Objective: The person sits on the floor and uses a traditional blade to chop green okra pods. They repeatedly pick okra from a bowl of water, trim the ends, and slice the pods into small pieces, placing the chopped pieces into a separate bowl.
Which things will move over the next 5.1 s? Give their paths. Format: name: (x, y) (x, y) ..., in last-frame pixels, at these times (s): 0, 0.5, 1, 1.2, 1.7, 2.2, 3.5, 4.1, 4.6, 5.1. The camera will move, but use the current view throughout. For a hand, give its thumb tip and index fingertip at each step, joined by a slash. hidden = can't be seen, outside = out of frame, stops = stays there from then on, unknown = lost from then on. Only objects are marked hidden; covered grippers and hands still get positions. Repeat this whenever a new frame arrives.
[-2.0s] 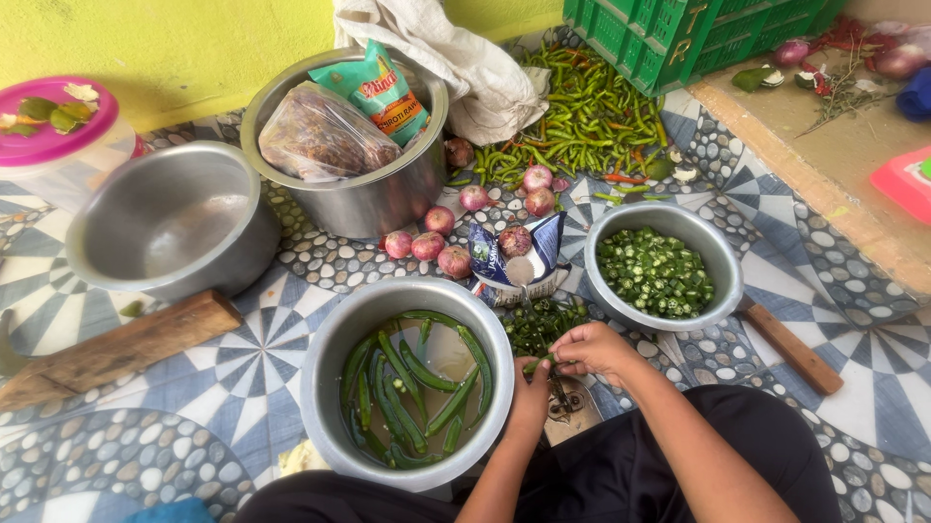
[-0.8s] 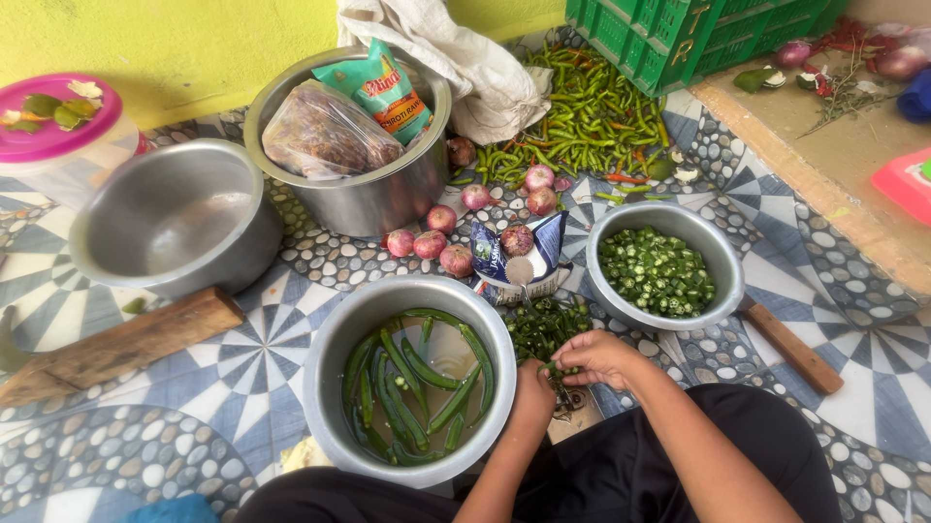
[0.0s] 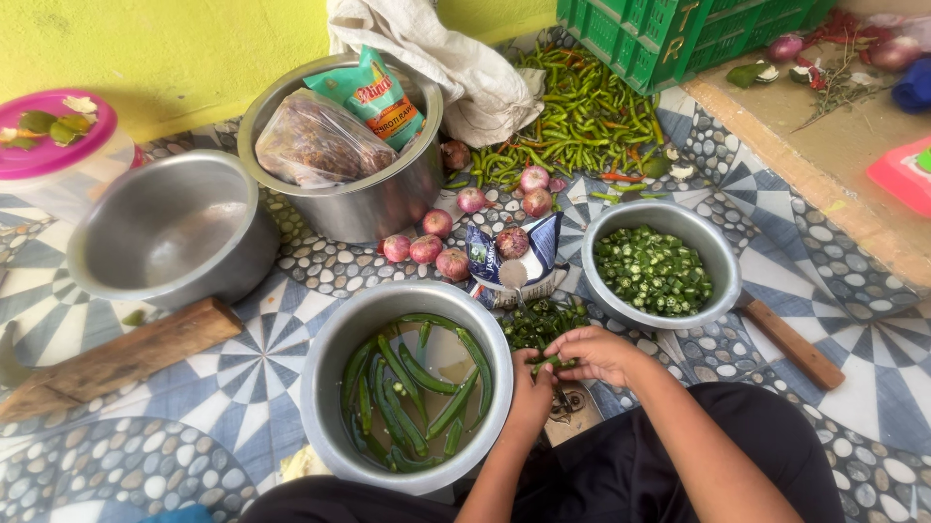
short green okra pod: (548, 360) (564, 354) (558, 366) (567, 371) (563, 358) (557, 374) (553, 365) (552, 364) (552, 364) (574, 345)
right hand: (559, 353)/(549, 351) (562, 343)/(558, 338) (556, 356)/(554, 353) (556, 363)/(555, 361) (558, 347)/(553, 348) (560, 363)/(559, 361) (557, 356)/(554, 357) (554, 351)/(551, 348) (556, 357)/(554, 356) (570, 338)/(564, 334)

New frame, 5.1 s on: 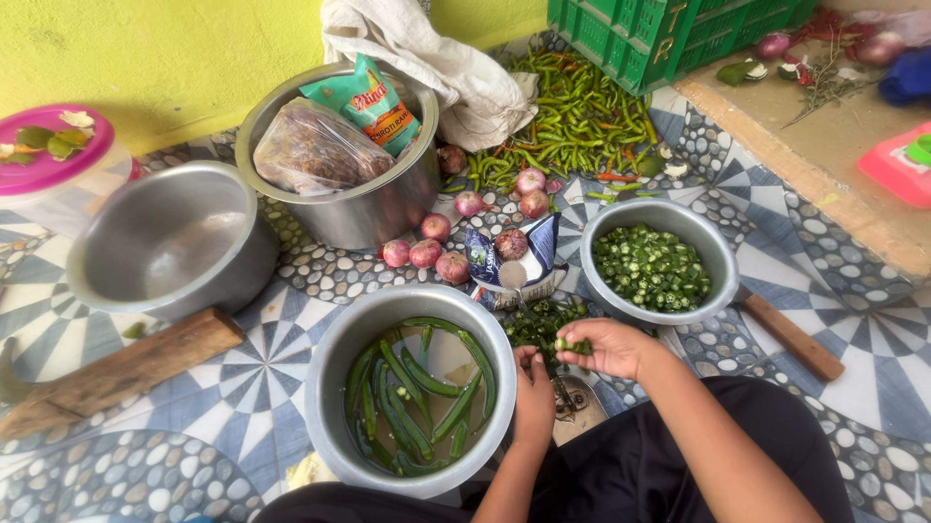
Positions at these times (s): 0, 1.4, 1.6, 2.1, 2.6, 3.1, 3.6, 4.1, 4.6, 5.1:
long green okra pod: hidden hidden hidden hidden (427, 389) (431, 367) (408, 341) (530, 331) (548, 362) (548, 364)
left hand: (539, 359)/(534, 353) (558, 390)/(541, 375) (565, 424)/(548, 414) (454, 432)/(438, 418) (432, 406)/(400, 403) (413, 391)/(397, 393) (411, 354)/(381, 363) (520, 369)/(508, 351) (546, 378)/(540, 359) (545, 381)/(541, 373)
right hand: (570, 338)/(563, 335) (710, 204)/(702, 193) (655, 297)/(647, 277) (458, 434)/(445, 425) (438, 395)/(420, 392) (440, 378)/(434, 362) (440, 364)/(428, 325) (551, 319)/(541, 309) (566, 356)/(559, 350) (554, 353)/(550, 353)

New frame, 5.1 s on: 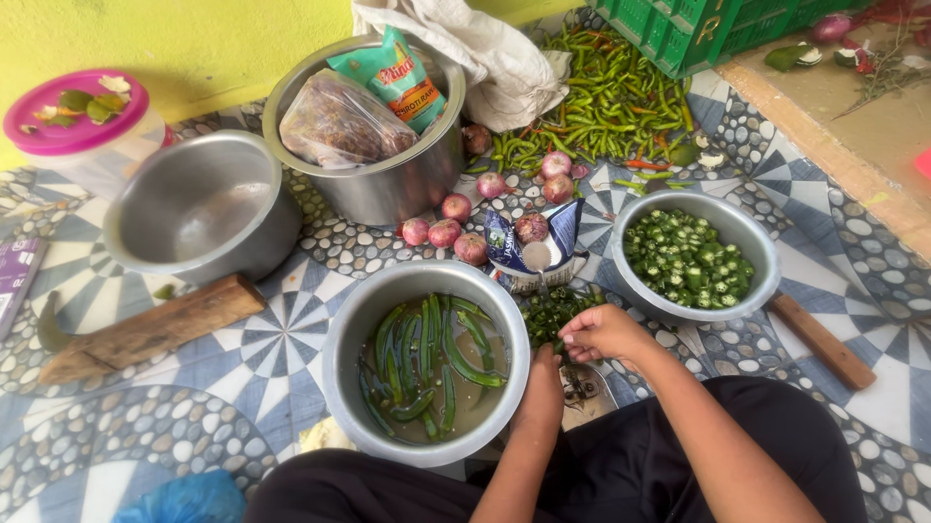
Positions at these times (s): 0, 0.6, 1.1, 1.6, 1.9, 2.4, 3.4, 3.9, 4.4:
long green okra pod: (560, 347) (567, 367) (570, 375) (542, 366) (546, 349) (558, 351) (577, 345) (572, 349) (568, 349)
metal bowl of whole okra in water: (426, 363) (426, 363) (426, 363) (409, 351) (402, 349) (409, 352) stops
left hand: (556, 364)/(552, 356) (549, 376)/(547, 366) (540, 359)/(544, 350) (518, 355)/(520, 347) (524, 360)/(518, 357) (553, 363)/(543, 348) (563, 360)/(563, 341) (562, 360)/(564, 349) (570, 353)/(564, 343)
right hand: (567, 337)/(563, 337) (572, 357)/(566, 351) (586, 400)/(582, 377) (552, 385)/(556, 366) (563, 347)/(557, 340) (571, 343)/(569, 340) (584, 342)/(580, 330) (578, 344)/(575, 340) (580, 337)/(572, 337)

